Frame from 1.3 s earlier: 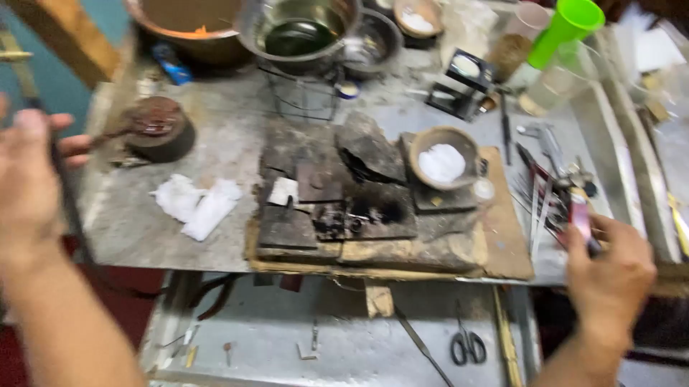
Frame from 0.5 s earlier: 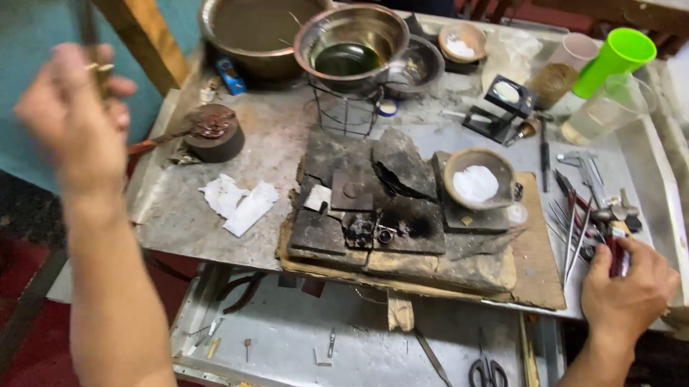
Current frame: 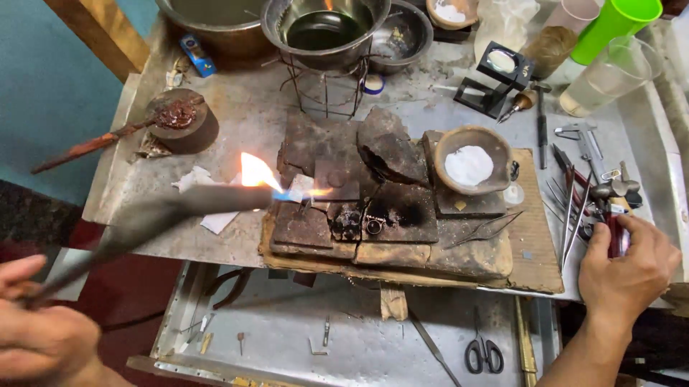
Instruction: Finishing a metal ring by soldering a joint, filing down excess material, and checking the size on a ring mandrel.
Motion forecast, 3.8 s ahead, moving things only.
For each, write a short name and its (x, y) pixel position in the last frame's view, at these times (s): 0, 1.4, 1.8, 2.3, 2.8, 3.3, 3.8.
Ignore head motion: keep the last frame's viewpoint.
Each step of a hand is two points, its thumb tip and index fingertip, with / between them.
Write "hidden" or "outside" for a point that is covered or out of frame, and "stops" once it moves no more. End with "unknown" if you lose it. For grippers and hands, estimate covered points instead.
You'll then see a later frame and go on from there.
brass gas torch with hose: hidden (237, 254) (223, 246) (237, 262) (230, 250) (228, 250) (233, 239)

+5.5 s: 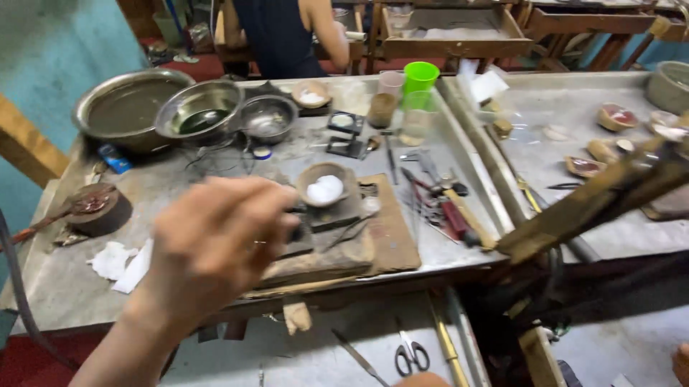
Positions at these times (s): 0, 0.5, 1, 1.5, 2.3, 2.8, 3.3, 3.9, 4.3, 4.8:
metal-lined workbench drawer: (318, 355) (318, 355) (318, 355) outside outside stops
right hand: (336, 337)/(341, 340) outside outside outside outside/(298, 384) (337, 353)/(339, 357) (330, 357)/(334, 361) (406, 274)/(419, 253) (406, 269)/(415, 250) (402, 271)/(411, 256)

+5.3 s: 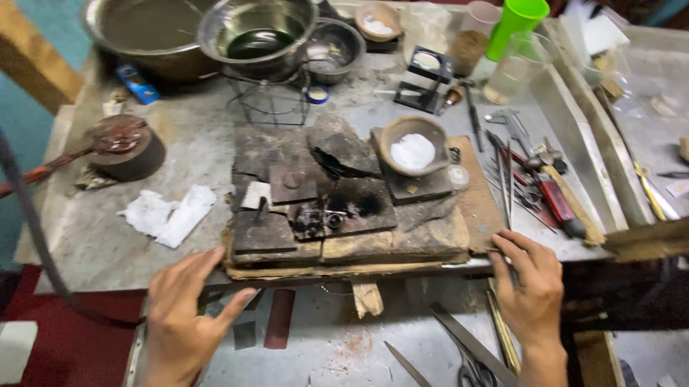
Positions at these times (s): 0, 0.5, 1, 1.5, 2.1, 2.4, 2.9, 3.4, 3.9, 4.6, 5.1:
small steel bowl: (332, 49) (332, 49) (332, 49) (342, 49) (350, 49) (362, 52) stops
left hand: (248, 291)/(218, 251) (249, 273)/(220, 235) (254, 270)/(229, 235) (259, 266)/(234, 238) (256, 262)/(235, 237) (257, 261)/(234, 239) (254, 260)/(234, 239) (255, 270)/(233, 237) (251, 263)/(233, 236) (248, 250)/(233, 223) (270, 107)/(227, 89)
right hand: (494, 255)/(493, 238) (502, 250)/(494, 236) (506, 170)/(506, 164) (363, 80)/(356, 62) (353, 77)/(358, 68) (376, 81)/(387, 77) (410, 76)/(419, 74) (492, 269)/(498, 229) (475, 258)/(477, 241) (468, 247)/(470, 234) (465, 246)/(468, 232)

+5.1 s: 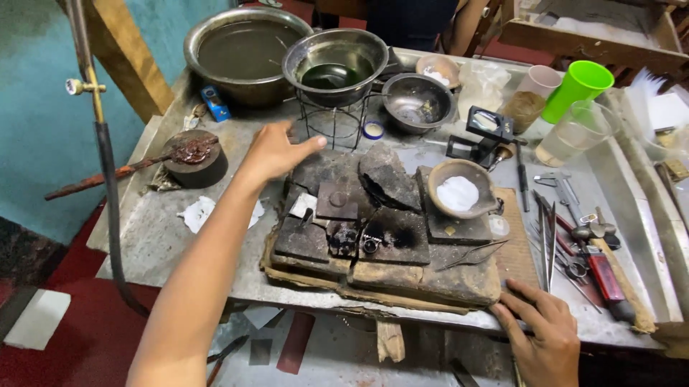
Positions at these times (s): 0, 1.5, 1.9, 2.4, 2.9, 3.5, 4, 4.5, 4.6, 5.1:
soldering bricks on cardboard base: (385, 233) (385, 233) (385, 233) (386, 232) (380, 234) (387, 231) (386, 215) stops
wire stand holding a steel bowl: (334, 88) (348, 77) (343, 119) stops
crumpled white tissue: (202, 214) (202, 214) (202, 214) (202, 214) (202, 214) (202, 214) (202, 214) (229, 215) (187, 206) (158, 221)
left hand: (325, 143)/(289, 120) (348, 121)/(312, 109) (283, 236)/(265, 196) (276, 277)/(273, 271) (275, 293)/(260, 289) (289, 270)/(266, 240) (292, 252)/(268, 220) (219, 226)/(216, 214) (181, 224)/(180, 216) (281, 235)/(269, 243)
right hand: (496, 308)/(501, 293) (495, 310)/(499, 295) (496, 306)/(502, 293) (496, 303)/(504, 293) (470, 367)/(473, 370) (480, 303)/(498, 299) (475, 283)/(492, 280) (480, 347)/(482, 347) (475, 362)/(475, 361) (449, 362)/(456, 372)

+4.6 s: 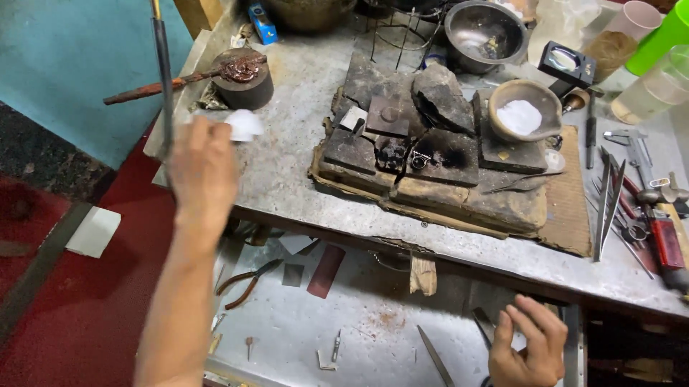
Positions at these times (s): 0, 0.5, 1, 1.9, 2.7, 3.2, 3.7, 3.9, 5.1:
crumpled white tissue: (237, 126) (206, 137) stops
metal ring: (419, 161) (419, 161) (428, 161) (353, 213) (347, 212) (348, 218) stops
large steel tweezers: (608, 204) (608, 204) (608, 204) (608, 204) (608, 204) (615, 205) (668, 271) (633, 254) (388, 247)
left hand: (230, 143)/(229, 135) (331, 158)/(319, 165) (417, 160)/(424, 139) (334, 214)/(312, 226) (348, 217)/(347, 199) (282, 193)/(275, 183) (284, 196)/(283, 193) stops
right hand: (509, 307)/(510, 306) (476, 308)/(482, 318) (484, 310)/(490, 303) (480, 311)/(483, 306) (467, 312)/(473, 309) (607, 254)/(621, 260) outside (659, 252)/(654, 253) (380, 232)/(389, 233)

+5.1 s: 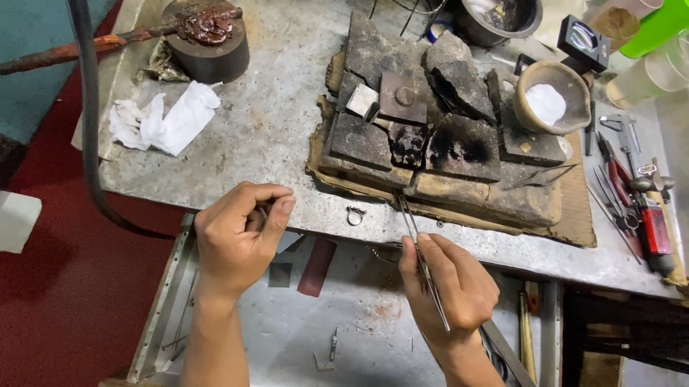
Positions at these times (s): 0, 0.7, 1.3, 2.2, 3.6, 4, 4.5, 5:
metal ring: (355, 216) (355, 216) (355, 216) (355, 216) (416, 335) (423, 355) (422, 353) (367, 213)
large steel tweezers: (424, 261) (439, 252) (471, 327) (644, 294) (590, 224) stops
left hand: (287, 198)/(286, 196) (285, 198)/(285, 197) (284, 198)/(285, 197) (289, 199)/(286, 196) (422, 345)/(418, 327) (427, 363)/(426, 340) (427, 366)/(428, 342) (350, 236)/(333, 245)
right hand: (405, 238)/(418, 240) (420, 226)/(429, 227) (453, 315)/(454, 311) (632, 294)/(659, 290) (434, 357)/(446, 326) (432, 362)/(434, 352) (465, 349)/(456, 357) (440, 332)/(453, 309)

